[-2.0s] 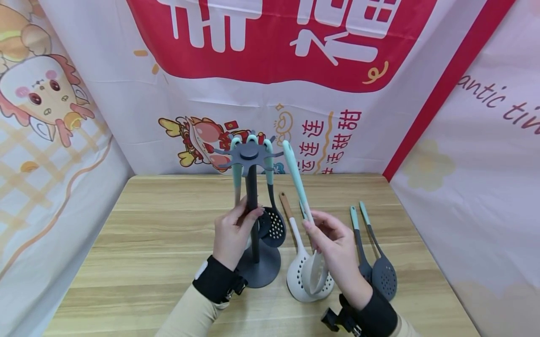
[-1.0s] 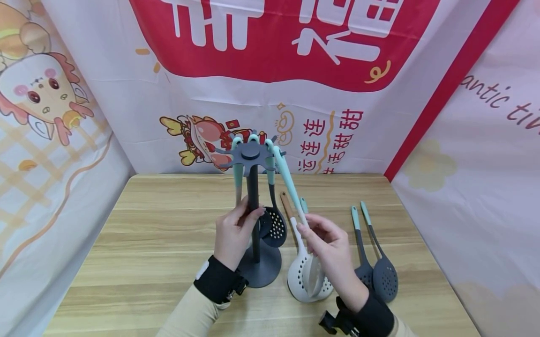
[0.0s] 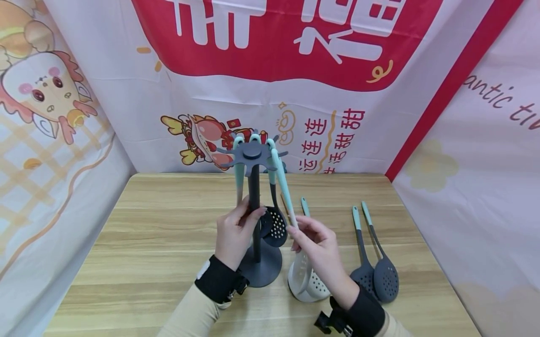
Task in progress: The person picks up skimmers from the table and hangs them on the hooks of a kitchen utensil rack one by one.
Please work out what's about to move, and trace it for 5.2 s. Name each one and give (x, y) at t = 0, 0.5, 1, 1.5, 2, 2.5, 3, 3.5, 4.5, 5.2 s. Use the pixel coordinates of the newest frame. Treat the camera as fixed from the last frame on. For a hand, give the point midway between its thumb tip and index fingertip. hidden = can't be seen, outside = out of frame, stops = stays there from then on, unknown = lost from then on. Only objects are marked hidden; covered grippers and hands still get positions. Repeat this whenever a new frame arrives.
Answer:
beige skimmer with mint handle: (294, 222) (289, 218) (287, 214) (284, 212) (279, 212) (279, 213) (281, 214) (287, 216) (294, 213) (294, 213)
right hand: (287, 223) (284, 219) (283, 216) (279, 214) (274, 216) (273, 218) (272, 218) (281, 217) (347, 221) (369, 238)

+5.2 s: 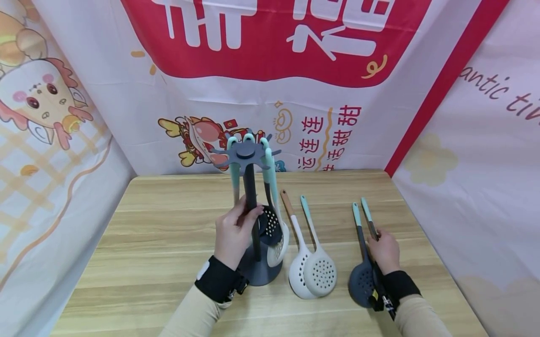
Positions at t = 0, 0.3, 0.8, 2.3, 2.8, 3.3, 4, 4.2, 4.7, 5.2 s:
dark gray oval skimmer with mint handle: (377, 242) (376, 243) (373, 243) (361, 232) (353, 224) (343, 213) hidden hidden (323, 210) (321, 214)
right hand: (369, 235) (366, 238) (365, 238) (351, 226) (342, 217) (335, 210) (323, 211) (320, 212) (313, 215) (310, 215)

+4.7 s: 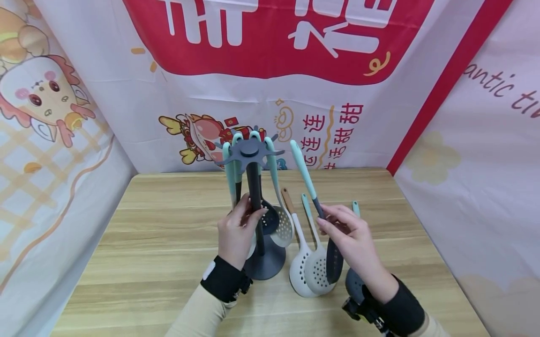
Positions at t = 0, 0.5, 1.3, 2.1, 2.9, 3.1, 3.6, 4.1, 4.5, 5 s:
dark gray oval skimmer with mint handle: (322, 215) (319, 216) (318, 215) (314, 215) (307, 215) (306, 215) (300, 214) (297, 212) (295, 210) (292, 207)
right hand: (313, 214) (311, 215) (309, 213) (306, 213) (300, 216) (299, 217) (293, 215) (289, 214) (288, 213) (286, 211)

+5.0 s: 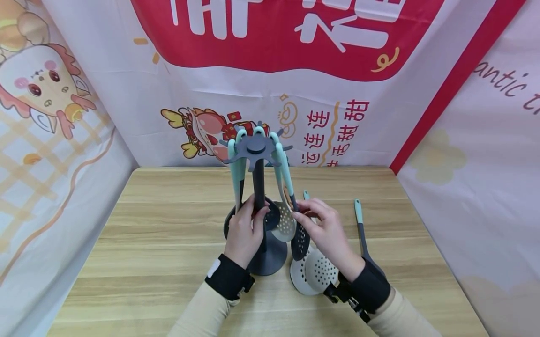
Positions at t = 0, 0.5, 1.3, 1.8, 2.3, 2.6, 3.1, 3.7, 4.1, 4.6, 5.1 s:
right hand: (289, 209) (286, 208) (282, 210) (283, 212) (307, 202) (319, 203) (334, 215) (349, 225) (354, 229) (359, 230) (357, 232)

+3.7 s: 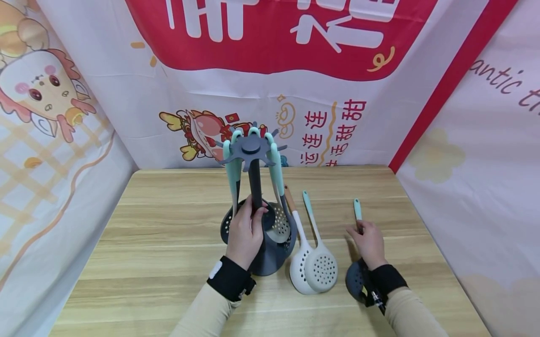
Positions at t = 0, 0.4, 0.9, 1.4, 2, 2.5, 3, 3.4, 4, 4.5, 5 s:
right hand: (348, 224) (353, 228) (358, 229) (356, 231) (355, 234) (354, 234) (355, 234) (355, 234) (354, 233) (352, 229) (348, 226)

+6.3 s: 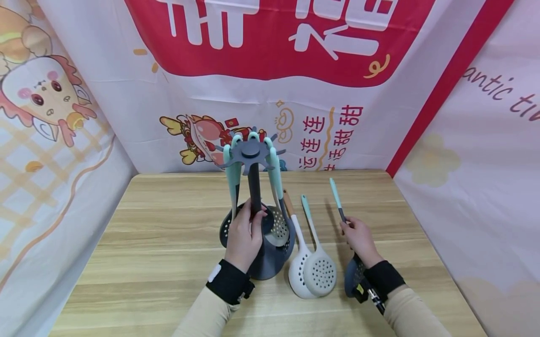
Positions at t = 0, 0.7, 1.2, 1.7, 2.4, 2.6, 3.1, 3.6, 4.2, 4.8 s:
dark gray round skimmer with mint handle: (348, 233) (349, 231) (347, 231) (345, 229) (342, 227) (341, 226) (337, 223) (332, 222) stops
right hand: (338, 220) (338, 218) (337, 215) (334, 214) (330, 212) (328, 211) (323, 209) (318, 210) stops

